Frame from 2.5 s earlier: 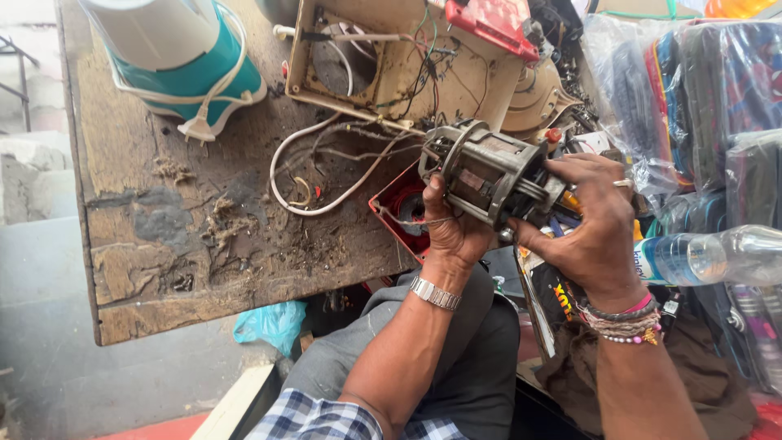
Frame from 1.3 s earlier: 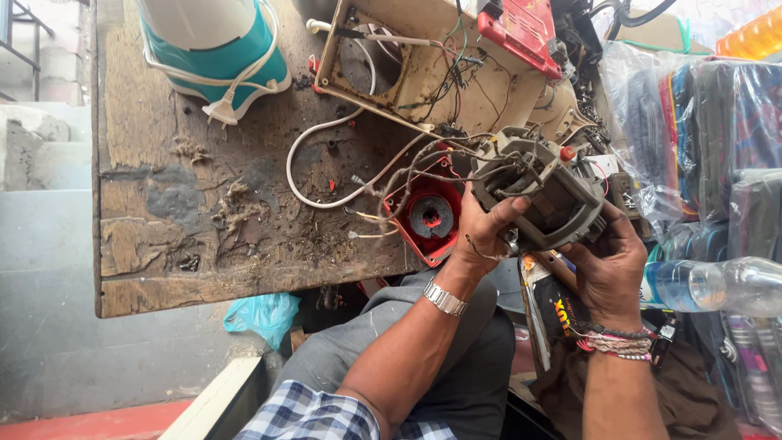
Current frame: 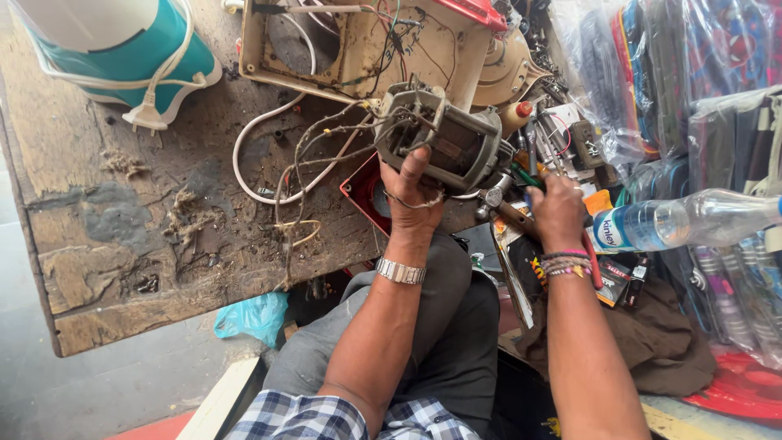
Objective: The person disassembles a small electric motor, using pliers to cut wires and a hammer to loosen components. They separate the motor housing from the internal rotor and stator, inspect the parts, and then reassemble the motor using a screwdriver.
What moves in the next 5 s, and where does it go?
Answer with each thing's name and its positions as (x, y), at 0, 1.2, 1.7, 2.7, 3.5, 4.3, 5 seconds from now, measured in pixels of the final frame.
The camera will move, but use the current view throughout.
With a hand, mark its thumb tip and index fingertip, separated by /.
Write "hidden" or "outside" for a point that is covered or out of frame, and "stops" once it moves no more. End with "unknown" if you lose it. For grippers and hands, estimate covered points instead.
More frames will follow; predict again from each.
motor stator with end bracket and wires: (428, 137) (419, 134) (420, 132) (426, 140) (421, 128) (446, 144) (448, 144)
grey motor housing with rotor: (477, 153) (455, 167) (454, 178) (456, 181) (451, 179) (490, 165) (492, 170)
green-handled screwdriver: (528, 178) (457, 150) (440, 161) (454, 145) (439, 158) (538, 193) (539, 186)
left hand: (419, 155)/(404, 120) (445, 159)/(420, 126) (434, 164)/(415, 129) (445, 161)/(416, 131) (433, 166)/(430, 125) (426, 165)/(432, 125) (425, 168)/(442, 130)
right hand: (528, 188)/(544, 178) (435, 149)/(454, 139) (421, 159)/(432, 148) (434, 147)/(451, 135) (422, 161)/(426, 143) (512, 202)/(524, 161) (505, 200)/(527, 154)

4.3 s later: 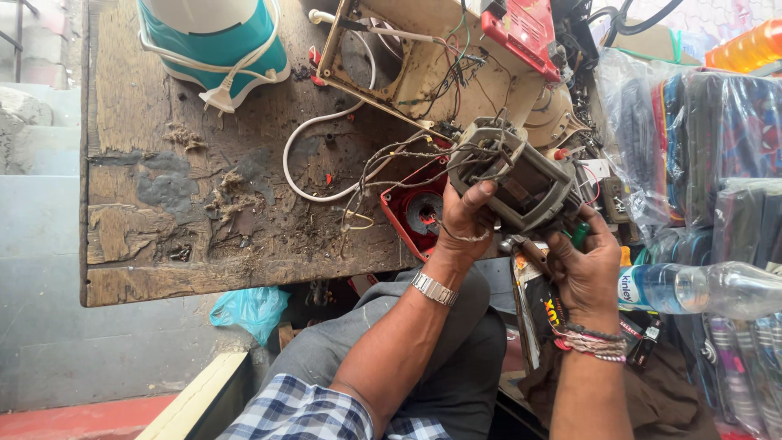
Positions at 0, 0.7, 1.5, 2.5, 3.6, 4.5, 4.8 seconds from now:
motor stator with end bracket and wires: (501, 171) (506, 172) (510, 175) (493, 170) (480, 164) stops
grey motor housing with rotor: (540, 198) (544, 202) (549, 206) (537, 195) (526, 193) (526, 189) (523, 187)
green-handled screwdriver: (579, 232) (587, 225) (589, 232) (577, 216) hidden hidden hidden
left hand: (485, 186)/(492, 151) (482, 189)/(500, 158) (484, 189)/(505, 160) (462, 176)/(496, 155) (449, 172)/(478, 151) (440, 165)/(474, 149) (437, 165)/(470, 148)
right hand: (555, 237)/(569, 201) (555, 232)/(578, 194) (551, 230)/(573, 205) (530, 220)/(568, 184) (577, 232)/(577, 212) (503, 220)/(558, 173) (503, 215)/(554, 172)

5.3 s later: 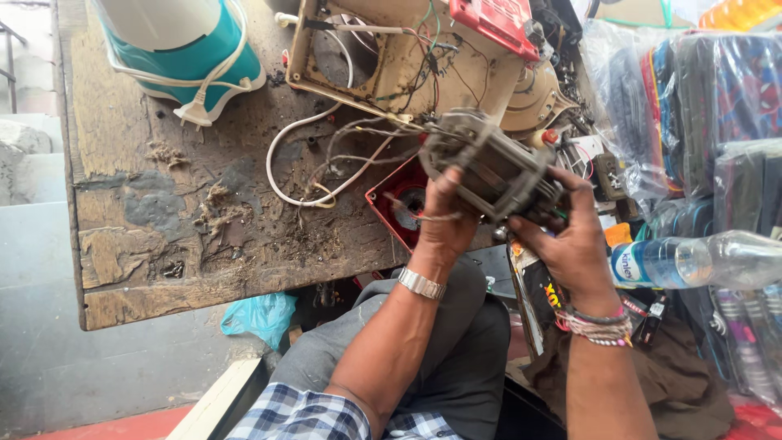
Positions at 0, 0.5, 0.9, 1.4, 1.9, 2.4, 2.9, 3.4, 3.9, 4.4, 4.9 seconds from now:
motor stator with end bracket and wires: (477, 163) (496, 164) (523, 155) (522, 147) (523, 146) (520, 144) (515, 144) (499, 141) (495, 145) (499, 150) (510, 148)
grey motor housing with rotor: (523, 186) (527, 194) (551, 188) (551, 181) (550, 183) (548, 179) (541, 181) (526, 186) (518, 182) (520, 190) (530, 192)
left hand: (452, 174)/(469, 141) (504, 188)/(474, 145) (471, 166)/(491, 146) (474, 164)/(489, 148) (470, 163)/(483, 148) (468, 162)/(485, 149) (469, 162)/(463, 127) (456, 157)/(455, 133) (443, 156)/(446, 136) (443, 150)/(450, 138) (452, 156)/(449, 139)
right hand: (510, 223)/(549, 173) (504, 234)/(561, 160) (523, 197)/(569, 160) (515, 194)/(574, 156) (508, 196)/(573, 157) (506, 194)/(579, 154) (500, 195)/(562, 160) (493, 195)/(545, 161) (482, 194)/(535, 161) (483, 196)/(534, 168) (498, 197)/(551, 167)

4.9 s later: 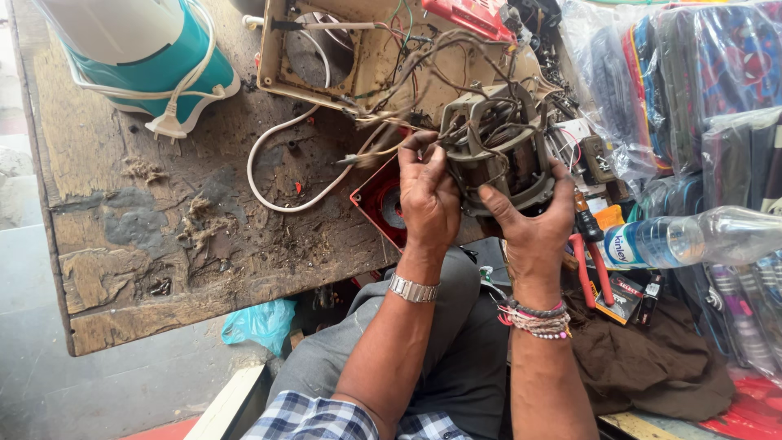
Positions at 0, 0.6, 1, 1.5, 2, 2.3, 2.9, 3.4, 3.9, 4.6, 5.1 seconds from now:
motor stator with end bracket and wires: (491, 141) (490, 148) (513, 140) (491, 122) (479, 128) (491, 133) (494, 132) (490, 131) stops
grey motor housing with rotor: (514, 183) (515, 185) (533, 179) (516, 163) (506, 167) (513, 173) stops
left hand: (434, 153)/(430, 136) (447, 159)/(437, 141) (456, 150)/(455, 132) (431, 130)/(427, 118) (421, 138)/(412, 123) (429, 144)/(426, 124) (435, 149)/(429, 122) (430, 149)/(423, 125) (418, 142)/(423, 126) (421, 149)/(421, 129) (423, 147)/(415, 125)
right hand: (482, 192)/(534, 157) (479, 195)/(536, 160) (486, 190)/(554, 158) (478, 178)/(553, 135) (474, 185)/(535, 139) (481, 187)/(528, 145) (486, 189)/(529, 147) (483, 189)/(525, 145) (486, 188)/(526, 145) (491, 196)/(526, 148) (477, 191)/(535, 148)

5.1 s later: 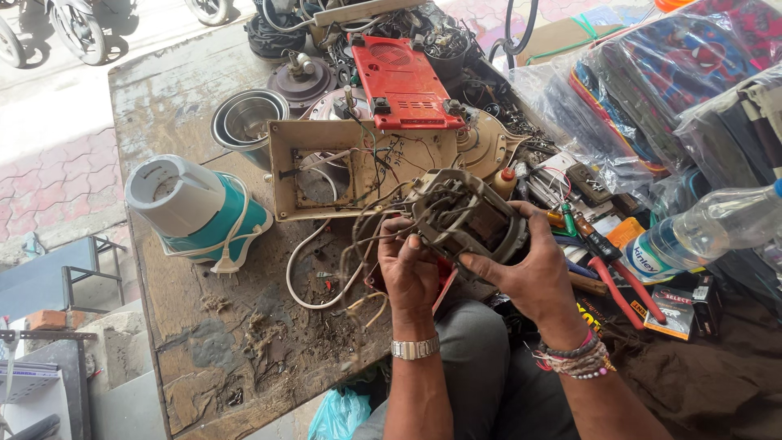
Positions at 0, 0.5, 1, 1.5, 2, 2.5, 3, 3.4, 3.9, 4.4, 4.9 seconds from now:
left hand: (414, 238)/(404, 224) (415, 234)/(408, 228) (414, 234)/(408, 224) (419, 230)/(421, 222) (409, 228)/(410, 228) (411, 232)/(416, 223) (416, 231)/(417, 220) (416, 235)/(410, 223) (398, 229)/(409, 230) (406, 232)/(403, 223) (433, 233)/(423, 209)

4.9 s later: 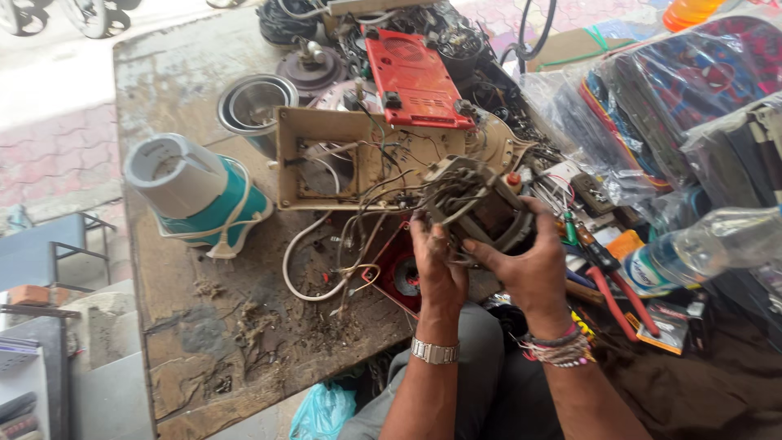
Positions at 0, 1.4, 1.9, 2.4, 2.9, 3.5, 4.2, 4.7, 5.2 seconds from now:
motor stator with end bracket and wires: (469, 200) (425, 216) (420, 219) (407, 219) (404, 218) (400, 218) (400, 221) (400, 221) (302, 243)
grey motor housing with rotor: (502, 225) (470, 230) (463, 230) (479, 237) (514, 251) (499, 272) (498, 274) (493, 276) (478, 275)
left hand: (440, 225)/(429, 201) (389, 232)/(429, 202) (384, 235)/(420, 205) (373, 237)/(399, 209) (360, 235)/(393, 202) (355, 232)/(382, 202) (357, 227)/(403, 198) (351, 225)/(402, 196) (253, 238)/(293, 219)
right hand: (467, 245)/(516, 202) (460, 260)/(490, 201) (450, 257)/(479, 201) (478, 260)/(502, 214) (548, 271)/(556, 237) (537, 278)/(494, 266) (535, 279)/(487, 262) (536, 285)/(488, 261) (521, 291)/(487, 267)

